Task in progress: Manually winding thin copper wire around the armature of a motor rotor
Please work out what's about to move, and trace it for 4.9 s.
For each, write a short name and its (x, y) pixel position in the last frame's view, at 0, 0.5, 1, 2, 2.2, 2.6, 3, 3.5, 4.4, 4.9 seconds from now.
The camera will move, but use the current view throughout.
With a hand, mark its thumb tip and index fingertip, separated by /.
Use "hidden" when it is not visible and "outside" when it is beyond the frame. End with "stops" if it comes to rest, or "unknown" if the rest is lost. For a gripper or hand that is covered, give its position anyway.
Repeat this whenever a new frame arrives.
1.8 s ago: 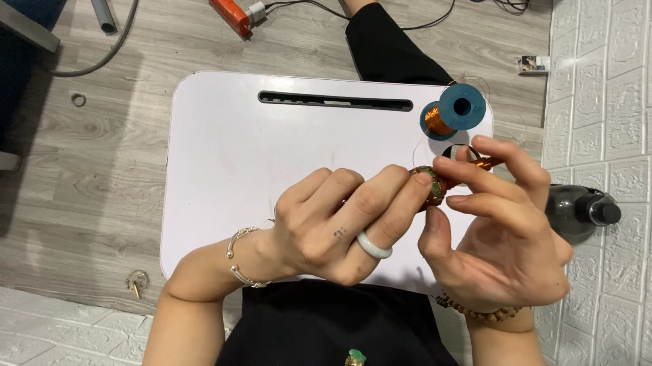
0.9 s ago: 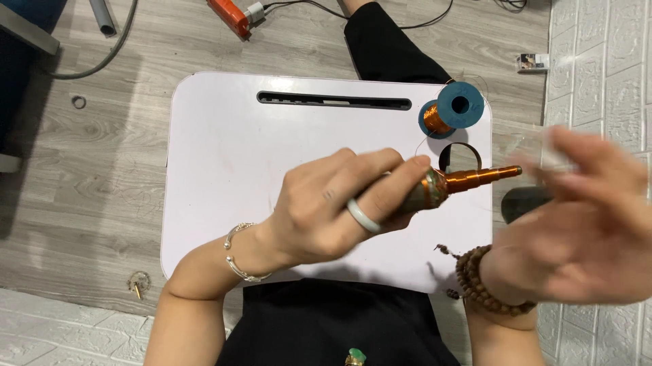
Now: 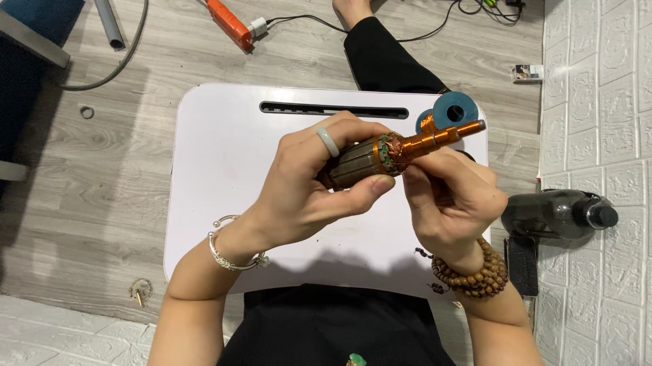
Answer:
motor rotor with copper-wrapped shaft: (387, 156) (377, 138) (382, 129) (372, 144) (376, 150) (377, 154) (379, 158) (382, 162) (386, 174) (387, 178)
thin copper wire strand: (403, 156) (398, 158) (394, 162) (400, 181) (402, 189) (402, 196) (409, 202) (412, 207) (416, 220) (418, 223)
left hand: (389, 189)/(393, 139) (371, 166)/(392, 107) (379, 149)/(393, 108) (365, 174)/(392, 126) (366, 180)/(394, 128) (367, 190)/(395, 131) (371, 191)/(396, 140) (375, 197)/(400, 146) (382, 205)/(405, 158) (377, 212)/(407, 161)
right hand: (402, 168)/(404, 153) (411, 173)/(405, 164) (412, 175)/(404, 170) (418, 211)/(419, 207) (419, 228)/(421, 218) (416, 234)/(420, 230) (424, 235)/(431, 239) (421, 240)/(433, 245) (433, 271)/(436, 256) (442, 278)/(438, 259)

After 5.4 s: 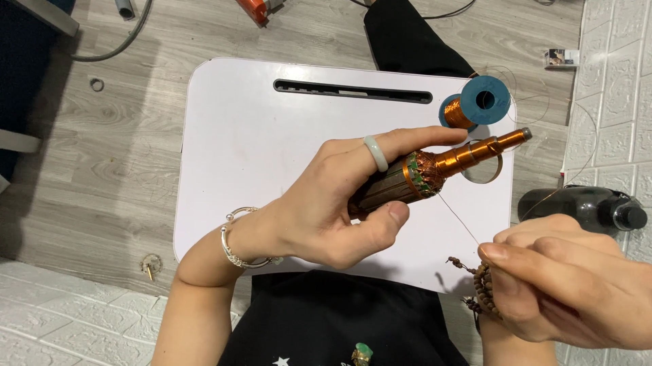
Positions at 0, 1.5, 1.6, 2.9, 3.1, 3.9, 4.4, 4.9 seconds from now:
motor rotor with copper-wrapped shaft: (422, 174) (418, 181) (415, 182) (414, 165) (420, 167) (429, 169) (438, 174) (432, 184)
thin copper wire strand: (459, 219) (443, 227) (440, 229) (436, 215) (441, 219) (444, 224) (453, 225) (450, 234)
left hand: (386, 218)/(454, 136) (395, 214)/(438, 164) (394, 217)/(437, 166) (400, 203)/(439, 143) (408, 206)/(445, 149) (414, 202)/(435, 140) (428, 201)/(449, 146) (425, 214)/(443, 149)
right hand: (488, 278)/(495, 255) (460, 286)/(464, 264) (458, 285)/(461, 266) (458, 287)/(458, 261) (459, 293)/(459, 262) (450, 293)/(459, 267) (460, 291)/(469, 265) (453, 282)/(458, 275)

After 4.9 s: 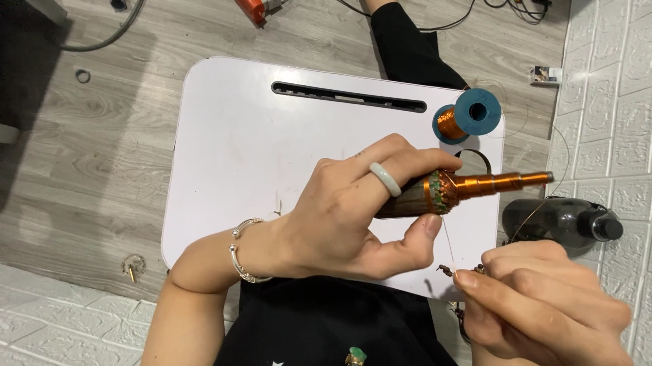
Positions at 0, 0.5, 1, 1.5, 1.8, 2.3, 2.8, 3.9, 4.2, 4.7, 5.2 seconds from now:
motor rotor with copper-wrapped shaft: (438, 193) (439, 192) (447, 184) (441, 192) (439, 210) (435, 206) (431, 233) (428, 180) (426, 152) (424, 174) (419, 179)
thin copper wire strand: (449, 242) (451, 242) (455, 231) (446, 219) (451, 226) (444, 225) (441, 211) (411, 250) (412, 212) (429, 192) hidden
left hand: (428, 222)/(451, 159) (429, 222)/(454, 159) (445, 222)/(468, 148) (422, 210)/(441, 158) (423, 222)/(435, 178) (418, 220)/(427, 194) (418, 245)/(422, 215) (414, 201)/(418, 150) (414, 178)/(418, 124) (421, 195)/(421, 162) (418, 199)/(418, 166)
right hand: (451, 289)/(457, 282) (457, 275)/(462, 283) (456, 294)/(467, 263) (454, 222)/(466, 233) (447, 221)/(466, 218) (445, 227)/(463, 221) (440, 207)/(450, 200) (438, 197)/(446, 175) (433, 186)/(433, 183) (438, 175)/(439, 177) (438, 176)/(439, 187)

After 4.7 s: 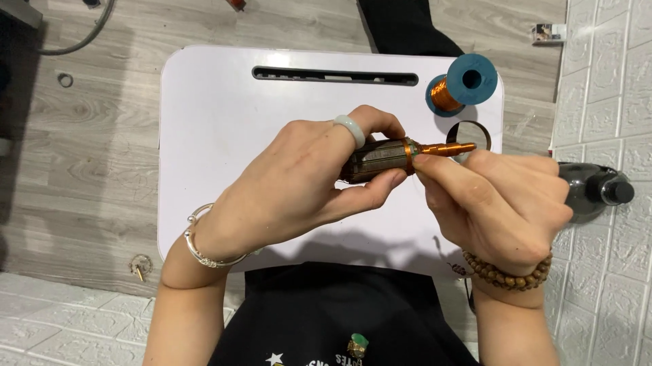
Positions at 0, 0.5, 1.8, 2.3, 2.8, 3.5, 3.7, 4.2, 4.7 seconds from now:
motor rotor with copper-wrapped shaft: (400, 157) (397, 162) (423, 221) (398, 118) (406, 138) (402, 167) (406, 190) (417, 228) (421, 188)
thin copper wire strand: (412, 175) hidden hidden (402, 155) (414, 166) (416, 169) (416, 170) (416, 179) hidden
left hand: (399, 180)/(395, 144) (397, 184)/(394, 148) (410, 237)/(429, 188) (392, 153)/(392, 88) (401, 168)/(403, 117) (402, 192)/(402, 149) (399, 220)/(404, 165) (402, 263)/(417, 206) (399, 229)/(424, 165)
right hand: (419, 155)/(420, 158) (420, 156)/(422, 168) (410, 179)/(409, 173) (419, 164)/(415, 164) (436, 155)/(430, 168) (425, 144)/(428, 152) (418, 163)/(422, 159) (421, 170)/(425, 167) (408, 174)/(408, 149)

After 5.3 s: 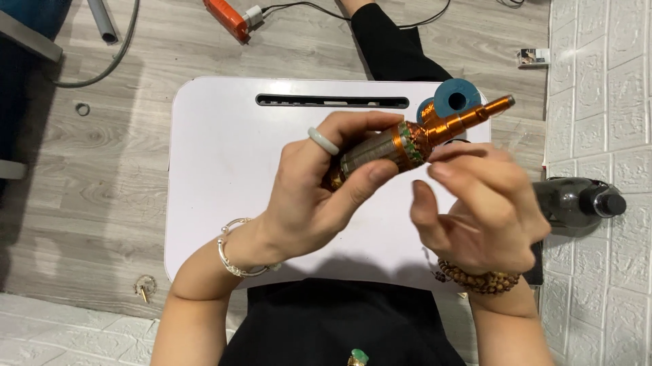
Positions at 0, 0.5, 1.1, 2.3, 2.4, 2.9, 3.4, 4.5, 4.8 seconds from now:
motor rotor with copper-wrapped shaft: (410, 144) (415, 152) (419, 151) (410, 157) (406, 157) (405, 155) (406, 153) (395, 144) (395, 147)
left hand: (394, 173)/(395, 118) (405, 181)/(401, 126) (411, 182)/(400, 126) (404, 181)/(399, 137) (398, 180)/(397, 140) (391, 169)/(397, 143) (396, 170)/(399, 139) (384, 157)/(388, 130) (388, 189)/(412, 121)
right hand: (418, 176)/(439, 167) (424, 174)/(442, 170) (421, 172)/(445, 169) (414, 182)/(432, 183) (447, 179)/(464, 166) (407, 182)/(439, 167) (412, 173)/(437, 166) (402, 152)/(405, 141) (418, 168)/(420, 160)

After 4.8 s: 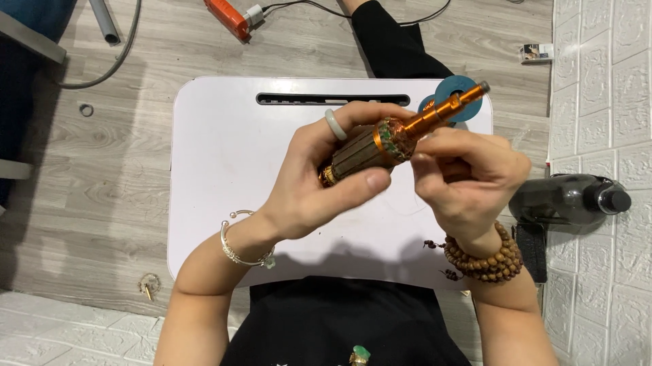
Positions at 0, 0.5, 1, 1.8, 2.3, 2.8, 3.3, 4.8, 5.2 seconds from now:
motor rotor with copper-wrapped shaft: (390, 142) (380, 143) (381, 143) (380, 146) (381, 154) (381, 159) (393, 152) (395, 195) (395, 202)
thin copper wire strand: hidden (393, 169) (393, 170) (391, 179) (391, 187) (390, 195) (399, 188) (426, 168) (428, 167)
left hand: (384, 185)/(407, 116) (371, 183)/(395, 120) (375, 179)/(396, 121) (379, 181)/(397, 122) (378, 188)/(401, 133) (380, 198)/(405, 140) (387, 187)/(421, 110) (384, 216)/(402, 173) (386, 219)/(383, 191)
right hand: (416, 163)/(418, 156) (401, 180)/(401, 176) (400, 186)/(398, 180) (402, 196)/(395, 196) (402, 204)/(393, 207) (394, 221)/(389, 216) (406, 206)/(399, 210) (407, 186)/(417, 195) (409, 180)/(411, 185)

